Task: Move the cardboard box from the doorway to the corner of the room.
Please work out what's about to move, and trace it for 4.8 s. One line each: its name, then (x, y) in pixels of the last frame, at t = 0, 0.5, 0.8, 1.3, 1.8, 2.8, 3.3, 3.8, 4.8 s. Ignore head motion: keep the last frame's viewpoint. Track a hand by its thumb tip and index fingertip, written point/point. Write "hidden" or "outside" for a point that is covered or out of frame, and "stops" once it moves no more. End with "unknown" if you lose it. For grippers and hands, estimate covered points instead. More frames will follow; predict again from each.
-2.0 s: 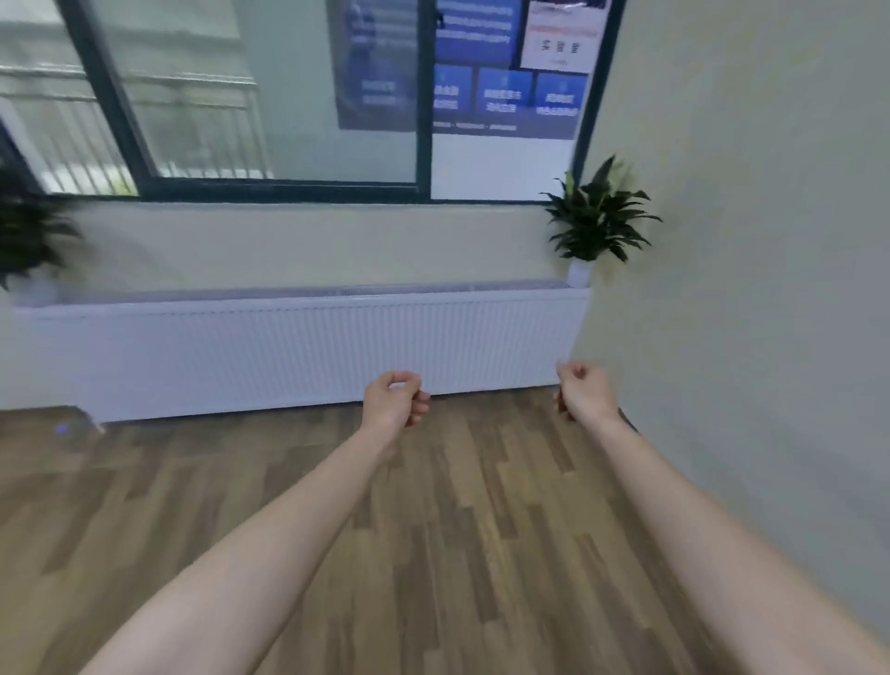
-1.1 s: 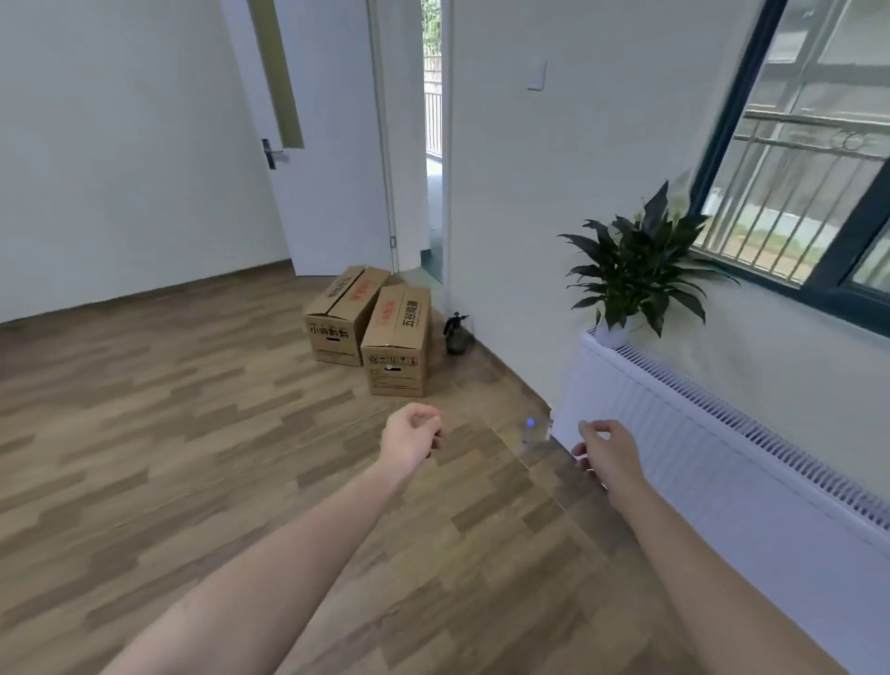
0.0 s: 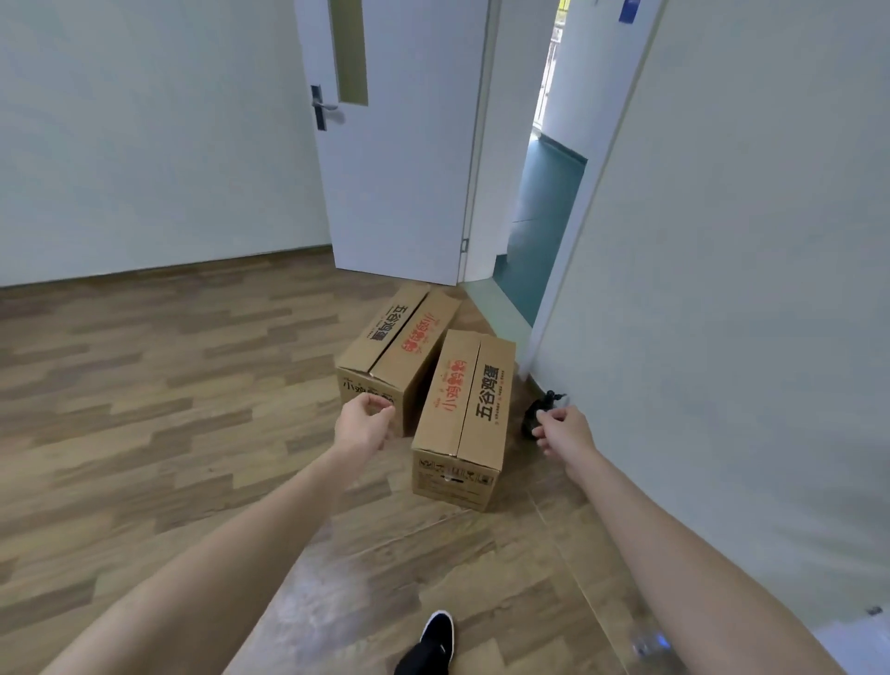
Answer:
printed brown cardboard box: (466, 415) (466, 415) (466, 415) (466, 415) (468, 413) (476, 357) (519, 308) (686, 625) hidden
left hand: (387, 414)/(390, 411) (419, 317)/(418, 318) (441, 293)/(437, 295) (452, 352)/(432, 357) (456, 375)/(442, 380) (468, 310)/(453, 317) (490, 249)/(477, 257) (678, 521)/(662, 489) unknown
right hand: (541, 414)/(544, 417) (508, 326)/(511, 333) (501, 306)/(507, 314) (494, 361)/(516, 368) (484, 385)/(507, 392) (503, 319)/(518, 330) (542, 273)/(576, 288) outside unknown

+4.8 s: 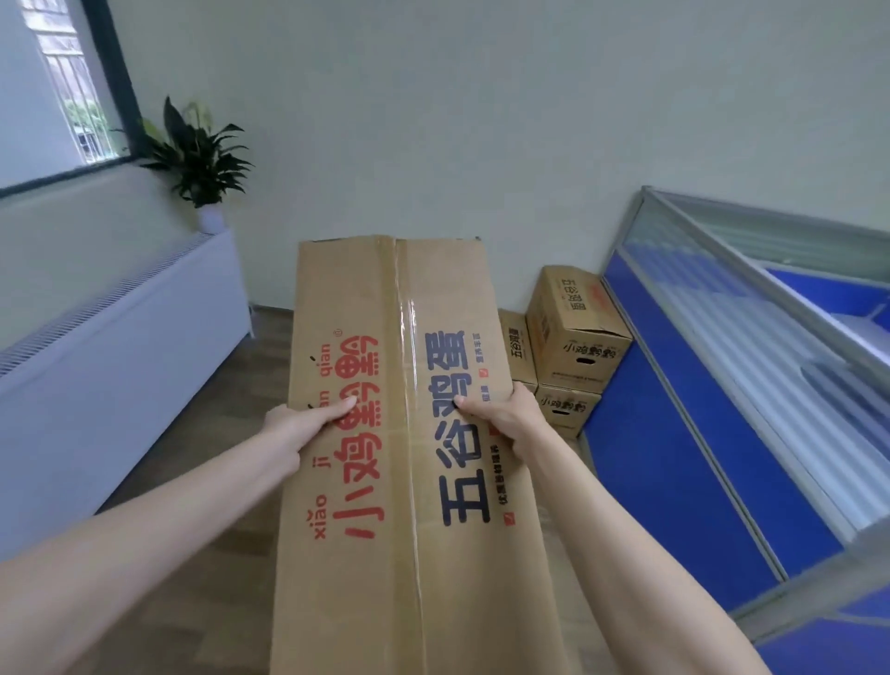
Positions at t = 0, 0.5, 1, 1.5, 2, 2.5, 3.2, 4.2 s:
printed brown cardboard box: (407, 438) (471, 323) (513, 266) (524, 263) (524, 280) (525, 285) (524, 290) (541, 249)
left hand: (365, 403)/(334, 411) (448, 291)/(427, 300) (497, 244)/(482, 253) (513, 237)/(496, 252) (515, 261)/(499, 271) (516, 271)/(499, 275) (516, 286)/(504, 278) (472, 231)/(476, 233)
right hand: (452, 400)/(487, 393) (501, 301)/(523, 307) (534, 246)/(547, 261) (542, 249)/(550, 256) (541, 269)/(549, 275) (542, 272)/(549, 276) (540, 280)/(544, 282) (499, 226)/(504, 232)

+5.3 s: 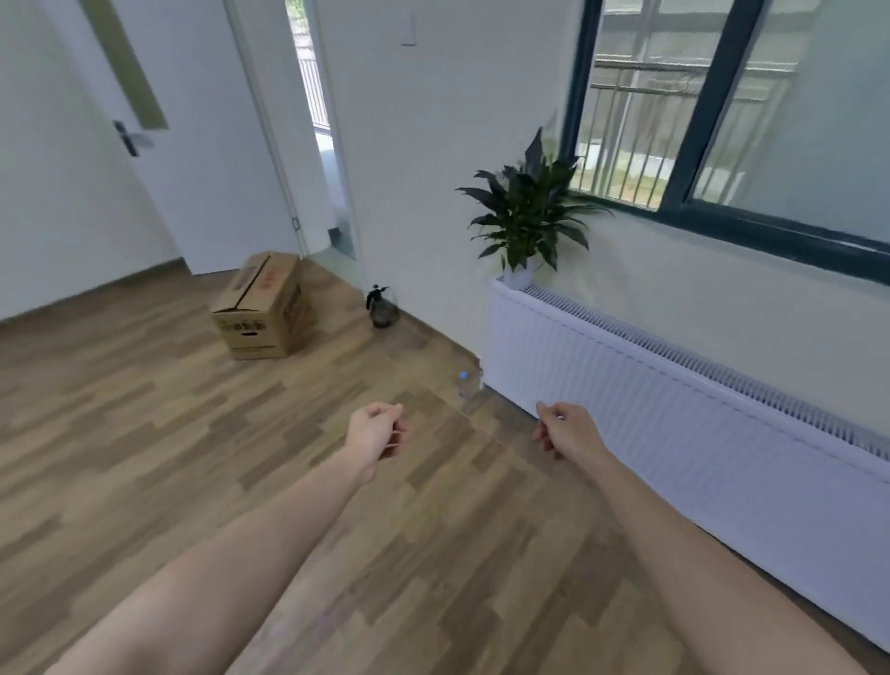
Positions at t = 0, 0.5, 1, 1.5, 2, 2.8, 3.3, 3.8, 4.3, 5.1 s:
printed brown cardboard box: (259, 305) (259, 305) (259, 305) (259, 305) (259, 305) (267, 304) (270, 313) (271, 304) (255, 228) (248, 200)
left hand: (399, 409)/(400, 418) (232, 312)/(231, 314) (164, 242)/(163, 240) (164, 196)/(163, 197) (188, 199)/(186, 201) (244, 266)/(230, 273) (248, 275)/(240, 281) (248, 265)/(240, 271) (225, 187)/(219, 191) (191, 144)/(210, 152)
right hand: (540, 407)/(539, 434) (335, 283)/(339, 293) (265, 223)/(267, 230) (243, 196)/(251, 201) (241, 197)/(248, 204) (267, 265)/(289, 272) (266, 273)/(283, 281) (267, 265)/(281, 273) (245, 183)/(260, 191) (209, 158)/(230, 168)

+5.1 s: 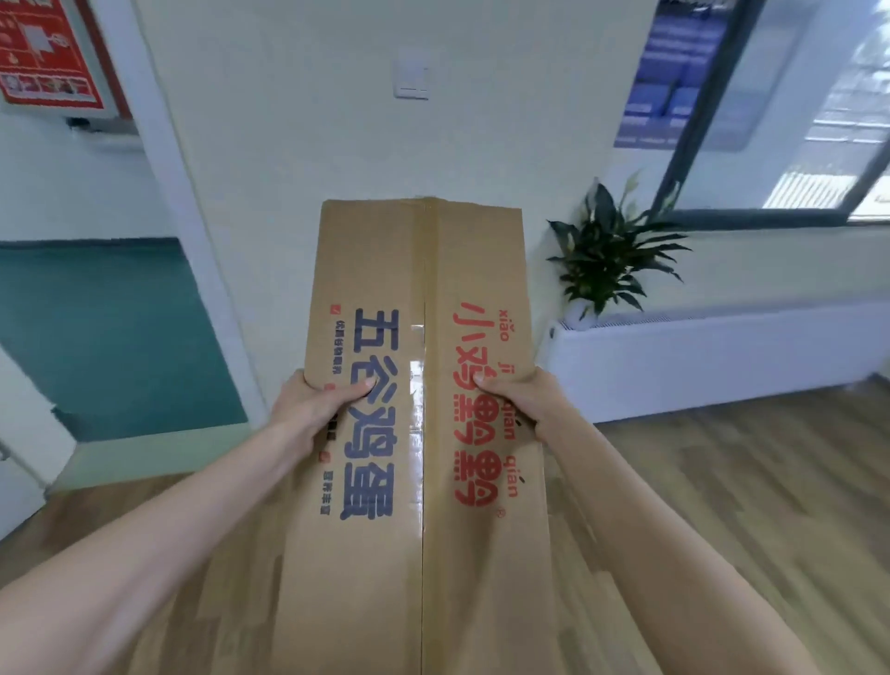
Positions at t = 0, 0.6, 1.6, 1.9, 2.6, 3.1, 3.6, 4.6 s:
printed brown cardboard box: (423, 420) outside outside outside outside outside outside outside
left hand: (383, 382)/(346, 378) outside outside outside outside outside outside outside
right hand: (472, 383)/(489, 377) outside outside outside outside outside outside outside

